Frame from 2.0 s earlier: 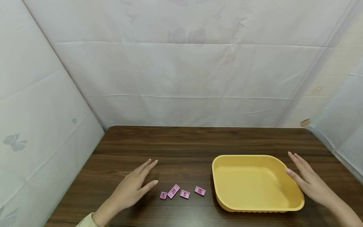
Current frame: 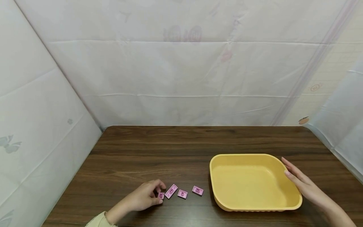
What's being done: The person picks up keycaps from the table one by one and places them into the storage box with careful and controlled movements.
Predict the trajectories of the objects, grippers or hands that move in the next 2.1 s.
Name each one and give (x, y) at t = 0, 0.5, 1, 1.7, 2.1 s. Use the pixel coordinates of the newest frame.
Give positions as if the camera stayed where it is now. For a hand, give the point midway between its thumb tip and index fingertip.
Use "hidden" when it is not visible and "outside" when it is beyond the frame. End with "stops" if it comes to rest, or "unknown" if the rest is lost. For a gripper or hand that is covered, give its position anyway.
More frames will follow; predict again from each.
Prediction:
small pink keycap: (161, 195) (161, 195) (161, 194) (166, 189) (170, 187)
left hand: (159, 197) (159, 198) (159, 196) (164, 192) (168, 190)

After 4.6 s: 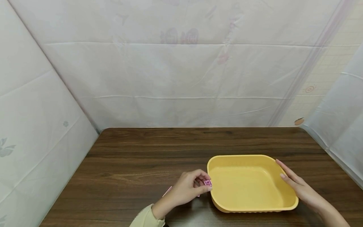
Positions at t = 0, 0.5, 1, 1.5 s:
small pink keycap: (208, 183) (214, 182) (221, 181) (226, 181)
left hand: (207, 186) (214, 185) (220, 184) (225, 184)

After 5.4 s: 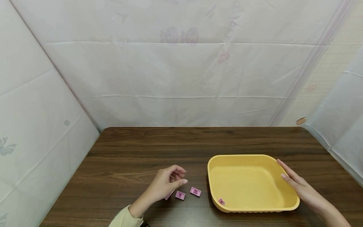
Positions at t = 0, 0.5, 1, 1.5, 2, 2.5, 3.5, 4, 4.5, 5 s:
long pink keycap: (168, 195) (168, 195) (168, 195) (168, 195) (168, 195) (170, 192) (170, 192) (169, 190) (170, 187) (173, 184)
left hand: (182, 179) (178, 179) (173, 181) (170, 184) (167, 189) (167, 192) (165, 194) (165, 192) (166, 190) (170, 186)

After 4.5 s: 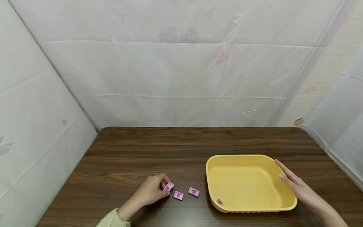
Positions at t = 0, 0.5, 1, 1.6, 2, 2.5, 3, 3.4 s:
long pink keycap: (168, 187) (172, 184) (177, 180) (184, 177) (190, 175) (196, 174) (203, 173) (209, 172)
left hand: (165, 190) (168, 186) (173, 182) (181, 178) (187, 177) (193, 175) (201, 174) (207, 173)

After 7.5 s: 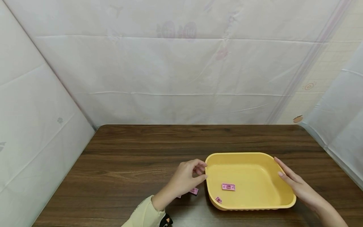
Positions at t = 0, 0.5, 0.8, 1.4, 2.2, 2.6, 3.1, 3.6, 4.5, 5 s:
left hand: (203, 172) (194, 174) (189, 175) (183, 180) (178, 185) (176, 188) (176, 193) stops

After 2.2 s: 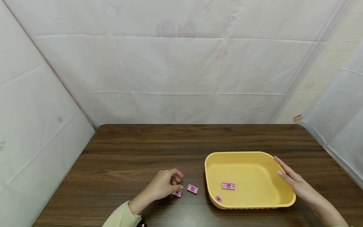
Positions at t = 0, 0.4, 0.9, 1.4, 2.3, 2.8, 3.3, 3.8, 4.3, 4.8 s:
medium pink keycap: (178, 193) (178, 193) (178, 193) (178, 193) (178, 192) (179, 190) (183, 187) (189, 183) (193, 181) (199, 178)
left hand: (178, 184) (175, 187) (176, 192) (175, 194) (174, 195) (176, 193) (180, 189) (185, 185) (190, 182) (196, 180)

